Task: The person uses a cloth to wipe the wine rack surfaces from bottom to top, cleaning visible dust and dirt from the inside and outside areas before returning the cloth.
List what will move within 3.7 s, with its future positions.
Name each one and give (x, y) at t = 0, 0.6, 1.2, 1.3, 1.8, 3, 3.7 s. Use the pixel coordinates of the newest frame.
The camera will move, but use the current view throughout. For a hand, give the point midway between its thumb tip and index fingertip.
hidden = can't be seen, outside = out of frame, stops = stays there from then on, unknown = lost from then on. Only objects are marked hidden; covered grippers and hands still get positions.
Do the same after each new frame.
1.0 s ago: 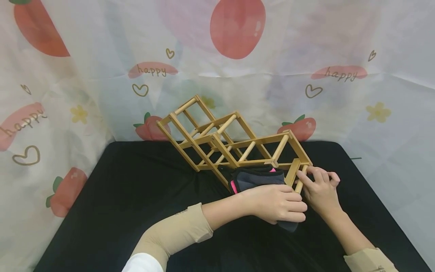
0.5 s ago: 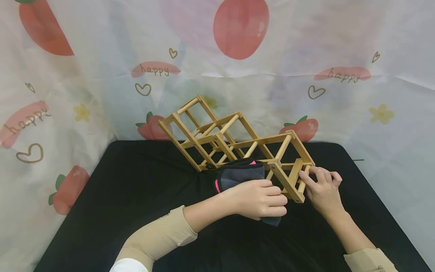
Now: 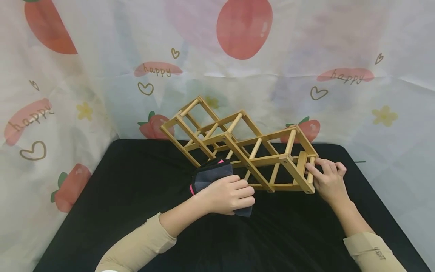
dark blue cloth with pink trim: (217, 183) (201, 185) (194, 186) (192, 188) (184, 191) (169, 202) hidden
left hand: (252, 198) (236, 197) (228, 198) (226, 198) (217, 199) (200, 199) unknown
right hand: (315, 168) (317, 156) (319, 152) (323, 149) (322, 156) (316, 145) unknown

